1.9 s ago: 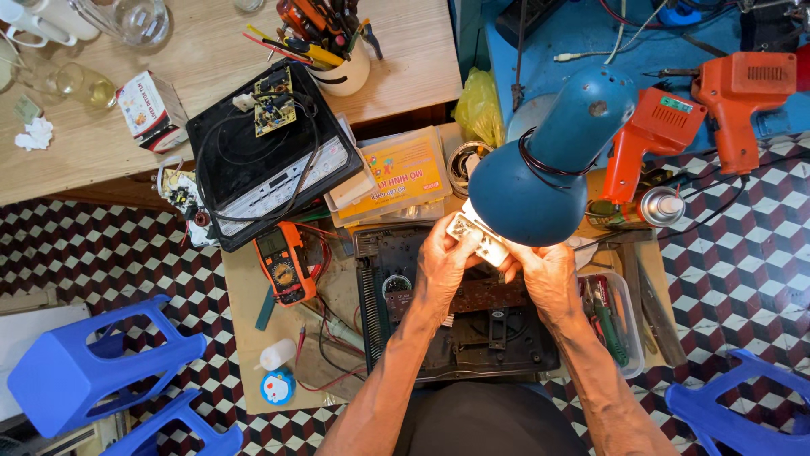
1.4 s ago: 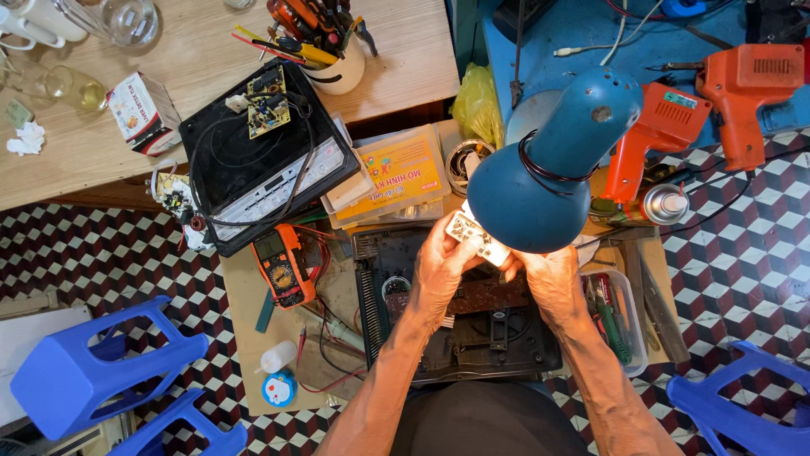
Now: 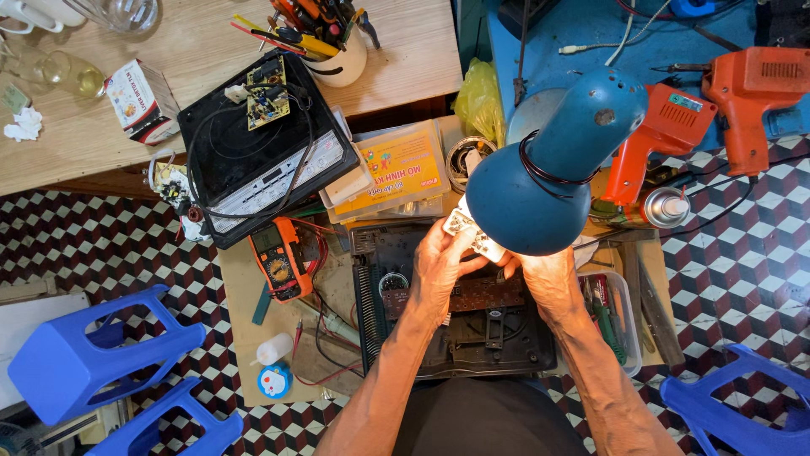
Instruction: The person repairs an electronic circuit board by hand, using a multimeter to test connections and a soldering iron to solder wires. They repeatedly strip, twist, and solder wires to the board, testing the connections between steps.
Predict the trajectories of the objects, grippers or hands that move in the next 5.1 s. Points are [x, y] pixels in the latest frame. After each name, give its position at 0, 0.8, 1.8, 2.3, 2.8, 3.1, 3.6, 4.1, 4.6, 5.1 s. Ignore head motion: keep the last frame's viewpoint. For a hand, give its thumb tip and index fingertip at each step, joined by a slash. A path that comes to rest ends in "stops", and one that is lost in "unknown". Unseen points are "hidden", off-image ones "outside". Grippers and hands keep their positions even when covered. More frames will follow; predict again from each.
small white component box: [476, 234] [474, 230] [474, 233] [473, 236] [469, 233] [467, 230] [470, 229] [469, 230] [412, 187] [394, 169]
left hand: [470, 229]/[472, 215] [474, 229]/[475, 213] [472, 229]/[474, 213] [477, 232]/[479, 214] [477, 232]/[482, 219] [476, 231]/[481, 218] [474, 228]/[477, 214] [472, 229]/[475, 215] [409, 194]/[409, 193] [394, 179]/[382, 183]
right hand: [506, 233]/[502, 232] [494, 240]/[500, 237] [502, 240]/[500, 239] [501, 256]/[498, 236] [495, 249]/[495, 237] [497, 248]/[497, 235] [512, 244]/[512, 236] [516, 242]/[512, 233] [526, 253]/[517, 240] [526, 267]/[522, 256]

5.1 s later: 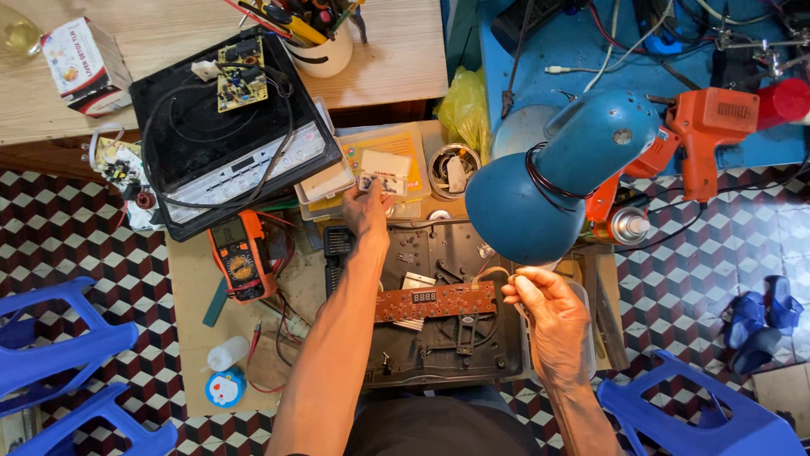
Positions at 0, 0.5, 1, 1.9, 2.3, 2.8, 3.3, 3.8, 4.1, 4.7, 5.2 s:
red multimeter probe: [254, 342] [254, 342] [254, 342] [254, 342] [254, 342] [254, 342] [254, 342] [254, 342] [254, 342] [265, 346] [276, 371]
tiny electronic component: hidden hidden [509, 256] [511, 259] [516, 265] [491, 284] [348, 375] hidden hidden hidden hidden
left hand: [379, 183]/[365, 185] [377, 188]/[358, 188] [501, 275]/[503, 255] [506, 277]/[504, 257] [508, 291]/[508, 269] [484, 300]/[486, 285] [334, 402]/[333, 387] [206, 405]/[222, 399] [263, 389]/[272, 387] [246, 371]/[267, 370] [259, 415]/[281, 402]
right hand: [522, 284]/[518, 272] [520, 275]/[521, 264] [519, 265]/[520, 256] [525, 269]/[524, 251] [522, 280]/[524, 262] [505, 293]/[501, 275] [365, 360]/[362, 355] [285, 385]/[283, 375] [298, 377]/[292, 369] [335, 419]/[337, 404] [527, 326]/[543, 328]

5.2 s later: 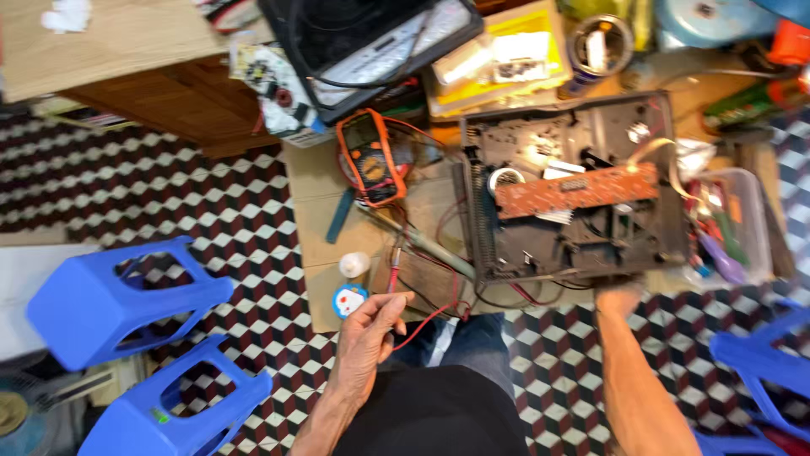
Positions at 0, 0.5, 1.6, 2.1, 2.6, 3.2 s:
red multimeter probe: [394, 276] [397, 244] [410, 248] [408, 247] [382, 267] [368, 264]
black multimeter probe: hidden [532, 284] [436, 285] [435, 285] [431, 275] [420, 266]
left hand: [393, 303]/[406, 299] [401, 271]/[411, 266] [411, 284]/[419, 277] [406, 283]/[414, 273] [377, 278]/[391, 261] [382, 276]/[395, 263]
right hand: [598, 264]/[613, 267] [528, 317]/[532, 293] [437, 300]/[427, 277] [440, 300]/[428, 280] [431, 284]/[424, 265] [423, 279]/[417, 257]

